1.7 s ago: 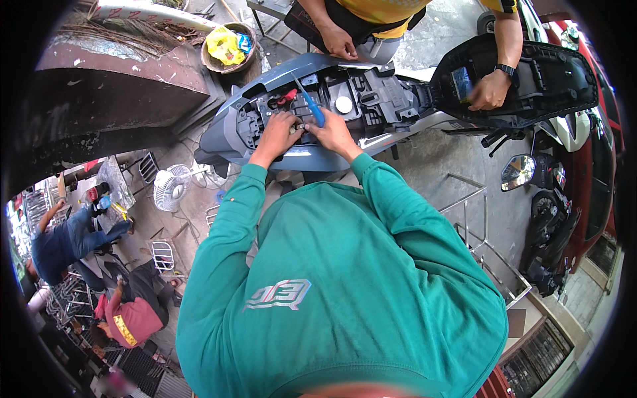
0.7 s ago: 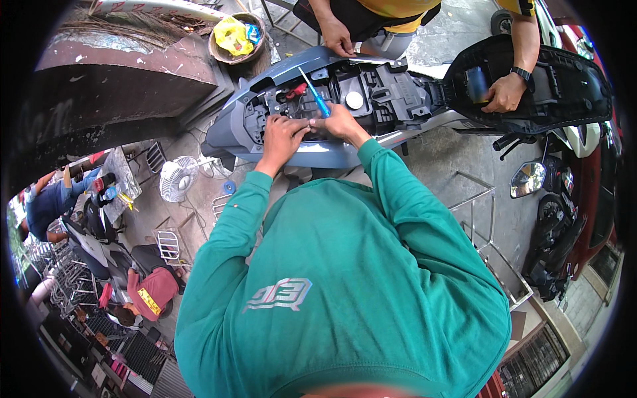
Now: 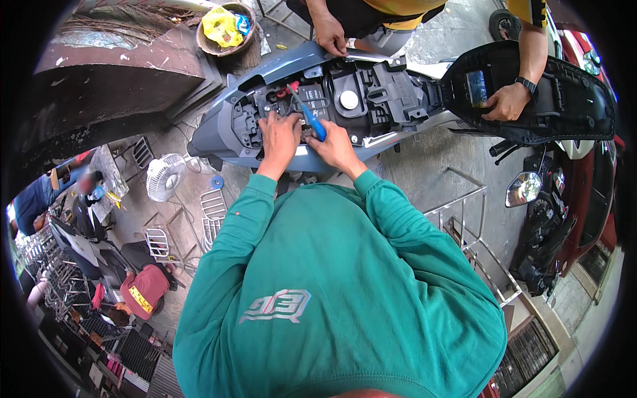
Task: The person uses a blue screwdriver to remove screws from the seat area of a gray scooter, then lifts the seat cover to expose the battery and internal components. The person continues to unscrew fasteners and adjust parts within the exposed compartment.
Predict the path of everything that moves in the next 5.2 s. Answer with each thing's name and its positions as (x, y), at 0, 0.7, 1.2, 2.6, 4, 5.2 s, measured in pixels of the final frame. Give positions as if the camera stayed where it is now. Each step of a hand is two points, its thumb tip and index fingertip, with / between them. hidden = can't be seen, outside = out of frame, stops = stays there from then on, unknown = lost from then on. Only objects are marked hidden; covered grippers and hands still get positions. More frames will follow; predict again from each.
blue-handled screwdriver: (308, 113) (340, 121) (336, 120) (313, 120) (320, 111) (325, 113)
left hand: (300, 124)/(298, 119) (306, 124)/(302, 122) (308, 123)/(303, 120) (306, 134)/(304, 129) (314, 125)/(300, 125) (312, 122)/(307, 115)
right hand: (310, 140)/(315, 132) (354, 129)/(363, 125) (352, 128)/(352, 116) (337, 122)/(332, 117) (319, 105)/(319, 89) (323, 107)/(326, 95)

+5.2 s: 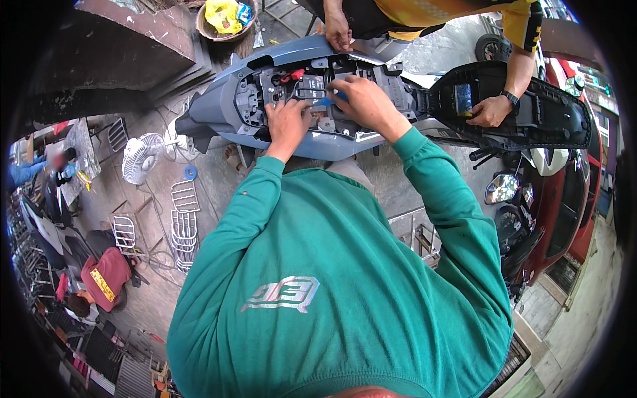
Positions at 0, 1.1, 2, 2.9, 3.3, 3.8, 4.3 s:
blue-handled screwdriver: (329, 100) (333, 97) (351, 109) (352, 111) (351, 109) (359, 112) (363, 113)
left hand: (309, 111)/(304, 104) (307, 120)/(298, 109) (294, 126)/(295, 121) (298, 125)/(303, 119) (307, 122)/(303, 120) (307, 120)/(311, 113) (302, 120)/(303, 117)
right hand: (330, 94)/(332, 84) (334, 95)/(342, 82) (374, 103)/(372, 114) (378, 110)/(373, 122) (379, 108)/(372, 119) (386, 112)/(378, 122) (389, 115)/(381, 126)

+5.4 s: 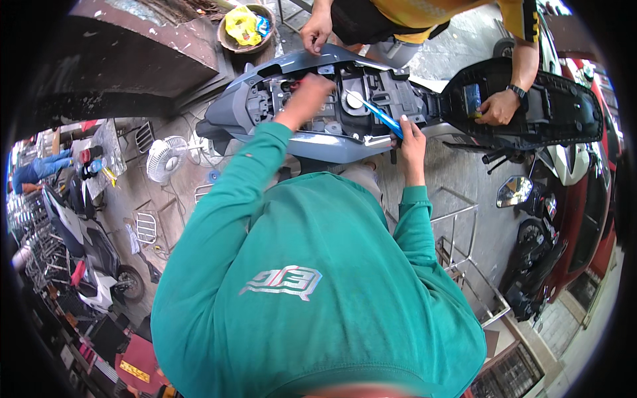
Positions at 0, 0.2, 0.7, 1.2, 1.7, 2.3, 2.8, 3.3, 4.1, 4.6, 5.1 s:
blue-handled screwdriver: (378, 113) (376, 112) (377, 113) (375, 115) (391, 123) (382, 136) (390, 129) (386, 122) (356, 94) (386, 104) (315, 111)
left hand: (322, 94)/(330, 89) (336, 113)/(346, 104) (342, 121)/(334, 112) (340, 126)/(338, 114) (330, 159)/(331, 149) (313, 208)/(320, 206) (337, 204)/(340, 200) (278, 187)/(275, 182) (297, 249)/(293, 249) (274, 125)/(225, 139) (273, 122)/(218, 124)
right hand: (404, 117)/(393, 124) (402, 116)/(392, 124) (403, 119)/(392, 126) (399, 118)/(390, 127) (401, 137)/(395, 136) (384, 156)/(381, 154) (396, 148)/(399, 146) (385, 140)/(394, 133) (355, 106)/(364, 102) (393, 109)/(389, 116) (337, 113)/(336, 104)

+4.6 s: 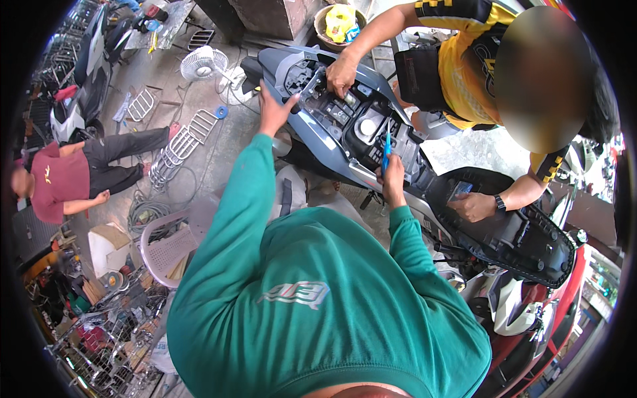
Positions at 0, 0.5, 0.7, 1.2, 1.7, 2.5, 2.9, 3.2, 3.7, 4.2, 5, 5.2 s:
blue-handled screwdriver: (387, 147) (333, 105) (316, 85) (309, 75) (301, 72) (305, 73) hidden hidden hidden hidden hidden hidden
left hand: (298, 99)/(258, 81) (299, 96)/(263, 66) (298, 103)/(265, 75) (301, 103)/(268, 77) (301, 90)/(295, 79) (302, 88)/(298, 81) (298, 88)/(290, 75) (310, 122)/(279, 117) (336, 133)/(295, 131) (334, 133)/(295, 133) (299, 126)/(298, 132) (311, 125)/(301, 127)
right hand: (390, 155)/(384, 158) (346, 116)/(351, 112) (320, 89)/(328, 87) (310, 76)/(321, 75) (306, 75)/(318, 71) (308, 73)/(319, 69) (294, 68)/(303, 65) (295, 67)/(296, 64) (291, 62)/(295, 56) (286, 67)/(285, 65) stops

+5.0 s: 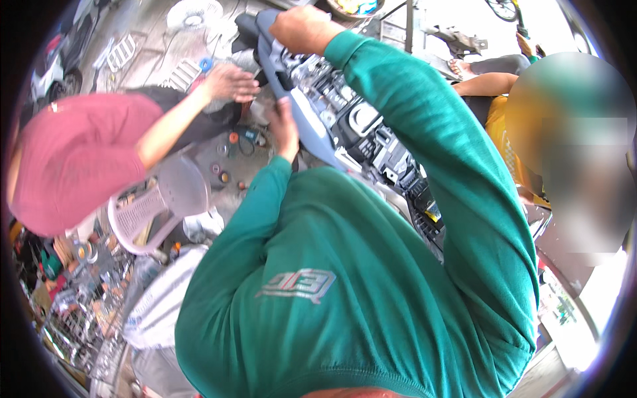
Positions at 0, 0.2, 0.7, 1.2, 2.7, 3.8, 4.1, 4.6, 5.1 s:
blue-handled screwdriver: hidden hidden hidden hidden hidden hidden hidden (365, 57) (332, 32)
left hand: (287, 102)/(284, 106) (301, 103)/(290, 102) (291, 77)/(281, 63) (293, 59)/(289, 49) (288, 58)/(290, 45) (285, 56)/(290, 46) (288, 56)/(292, 43) (280, 56)/(285, 59) (315, 44)/(317, 36)
right hand: (288, 41)/(287, 38) (288, 37)/(286, 35) (300, 45)/(292, 42) (292, 50)/(295, 38) (286, 59)/(290, 39) (295, 51)/(295, 39) (305, 54)/(303, 42) (371, 59)/(381, 54) (338, 31)/(347, 27)

